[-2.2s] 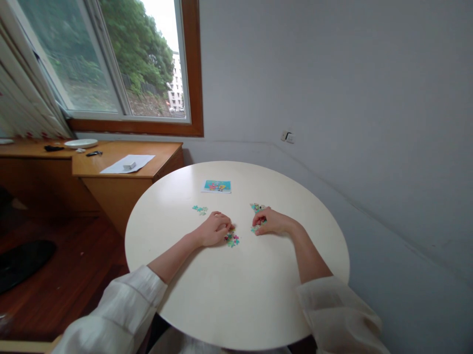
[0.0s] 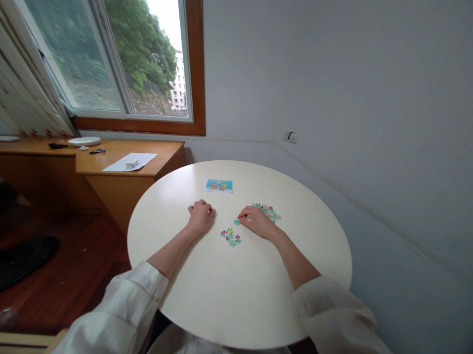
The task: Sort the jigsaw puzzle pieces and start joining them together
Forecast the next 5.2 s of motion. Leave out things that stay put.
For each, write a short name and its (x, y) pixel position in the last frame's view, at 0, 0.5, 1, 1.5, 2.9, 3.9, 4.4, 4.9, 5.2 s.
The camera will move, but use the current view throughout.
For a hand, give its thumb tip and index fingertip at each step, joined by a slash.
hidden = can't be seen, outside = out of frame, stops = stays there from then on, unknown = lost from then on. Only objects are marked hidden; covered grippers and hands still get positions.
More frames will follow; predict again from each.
left hand: (213, 210)/(212, 214) (217, 213)/(222, 214) (226, 220)/(230, 224) (210, 213)/(209, 215) (208, 209)/(212, 211) (233, 230)/(239, 231) (228, 221)/(233, 223) stops
right hand: (241, 221)/(237, 221) (240, 220)/(236, 222) (246, 211)/(240, 209) (254, 220)/(253, 220) (238, 225)/(239, 228) (251, 217)/(250, 217) (246, 215)/(244, 219) (249, 216)/(247, 217) (247, 220)/(244, 221)

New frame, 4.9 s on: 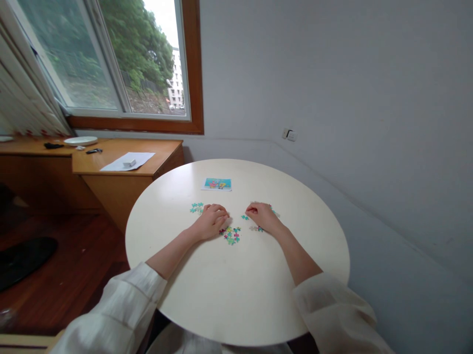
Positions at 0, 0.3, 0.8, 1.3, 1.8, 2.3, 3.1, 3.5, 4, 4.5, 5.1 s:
light green puzzle piece: hidden hidden hidden (250, 227) (245, 219) (243, 219) hidden hidden (202, 211) stops
blue multicolored puzzle piece: hidden hidden hidden hidden hidden hidden (259, 228) (256, 227) (239, 223) (236, 227) (235, 227)
left hand: (225, 216)/(230, 219) (226, 217)/(231, 220) (230, 225)/(236, 225) (213, 212)/(212, 216) (208, 210)/(205, 211) (210, 210)/(214, 209) (224, 219)/(229, 219) (217, 214)/(214, 211) (227, 221)/(232, 214) (234, 230)/(237, 230) (230, 232)/(231, 224)
right hand: (247, 213)/(245, 215) (246, 218)/(243, 219) (246, 212)/(243, 212) (252, 229)/(251, 226) (245, 219)/(246, 220) (248, 219)/(247, 220) (254, 221)/(252, 220) (260, 230)/(256, 228) (247, 218)/(244, 217) (260, 225)/(259, 222) (257, 226)/(260, 224)

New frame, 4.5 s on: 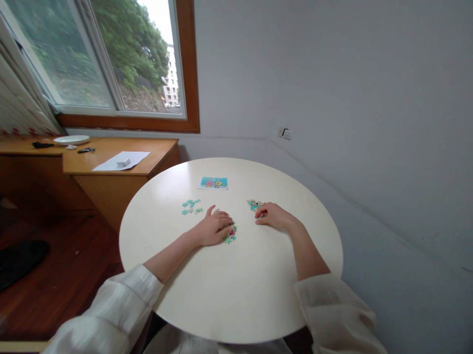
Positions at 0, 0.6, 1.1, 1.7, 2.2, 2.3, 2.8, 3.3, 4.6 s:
yellow-green puzzle piece: hidden (258, 223) (244, 226) stops
turquoise puzzle piece: hidden hidden hidden hidden (251, 217) (248, 218) (246, 218) (235, 214) hidden
left hand: (232, 229)/(235, 229) (227, 231)/(229, 223) (226, 226)/(228, 219) (222, 219)/(225, 217) (222, 218)/(225, 216) (222, 217)/(225, 216) (221, 216)/(225, 216) (229, 224)/(236, 219) (208, 208)/(207, 211)
right hand: (257, 223)/(256, 220) (255, 224)/(258, 222) (240, 226)/(242, 223) (260, 225)/(257, 220) (251, 216)/(251, 219) (247, 216)/(248, 219) (249, 219)/(248, 219) (247, 204)/(242, 205) (257, 211)/(253, 211)

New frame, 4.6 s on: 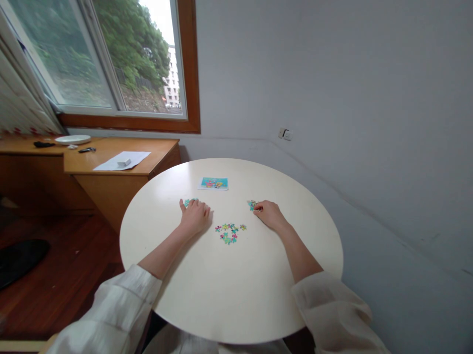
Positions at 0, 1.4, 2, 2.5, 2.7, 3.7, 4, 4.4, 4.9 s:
turquoise puzzle piece: hidden hidden hidden hidden (254, 206) (251, 206) (236, 210) (227, 213) (224, 211)
left hand: (207, 208)/(206, 211) (210, 207)/(212, 206) (209, 208)/(211, 206) (210, 207)/(212, 207) (210, 207)/(213, 207) (212, 206)/(215, 206) (218, 209)/(220, 208) (226, 216)/(227, 214) (223, 213)/(226, 212)
right hand: (256, 211)/(253, 211) (239, 217)/(237, 218) (254, 210)/(251, 208) (252, 209)/(250, 208) (253, 209)/(251, 209) (249, 211)/(248, 210) (238, 209)/(238, 208) (227, 212)/(230, 210) (236, 201)/(238, 204)

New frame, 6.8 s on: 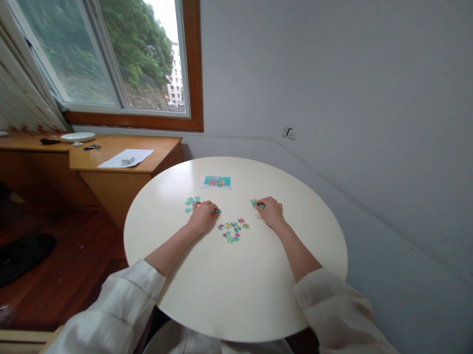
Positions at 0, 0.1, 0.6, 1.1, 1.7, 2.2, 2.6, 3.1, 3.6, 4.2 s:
black and white patterned puzzle piece: hidden hidden (259, 206) (247, 208) (243, 210) (239, 217) (239, 217) (239, 217) (238, 216) (233, 220)
multicolored puzzle piece: hidden hidden hidden hidden hidden hidden hidden hidden (253, 202) (240, 217)
left hand: (216, 212)/(218, 213) (216, 212)/(218, 213) (212, 210)/(214, 212) (210, 209)/(213, 210) (210, 209)/(215, 208) (211, 210)/(215, 210) (211, 210)/(215, 211) (220, 212)/(223, 212) (234, 222)/(239, 215) (229, 215)/(231, 219)
right hand: (257, 206)/(255, 205) (258, 207)/(256, 206) (259, 206)/(256, 207) (250, 207)/(246, 207) (247, 211)/(243, 211) (261, 203)/(255, 203) (255, 207)/(253, 203) (255, 207)/(252, 207) (253, 201)/(249, 204) (241, 215)/(241, 219)

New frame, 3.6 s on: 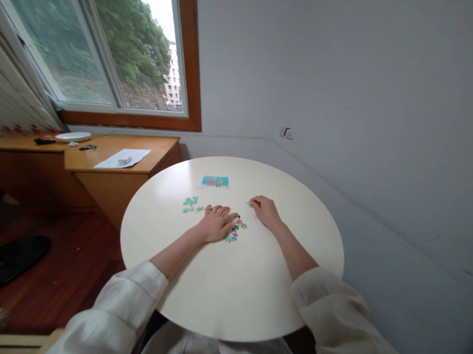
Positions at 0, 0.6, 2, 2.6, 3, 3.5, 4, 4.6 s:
multicolored puzzle piece: (252, 203) (240, 217) (239, 223) stops
turquoise puzzle piece: hidden hidden (254, 206) (235, 212) hidden hidden hidden (205, 202)
turquoise puzzle piece: hidden hidden hidden hidden (253, 207) (247, 207) (245, 210) (230, 211)
left hand: (234, 223)/(238, 216) (228, 216)/(230, 220) (228, 214)/(231, 215) (233, 216)/(237, 212) (225, 215)/(226, 213) (219, 213)/(218, 204) (220, 210)/(220, 205) (230, 219)/(233, 217)
right hand: (251, 201)/(248, 204) (240, 216)/(240, 219) (253, 208)/(251, 206) (248, 204)/(245, 202) (250, 207)/(248, 206) (248, 206)/(246, 209) (250, 206)/(246, 207) (242, 209)/(234, 208)

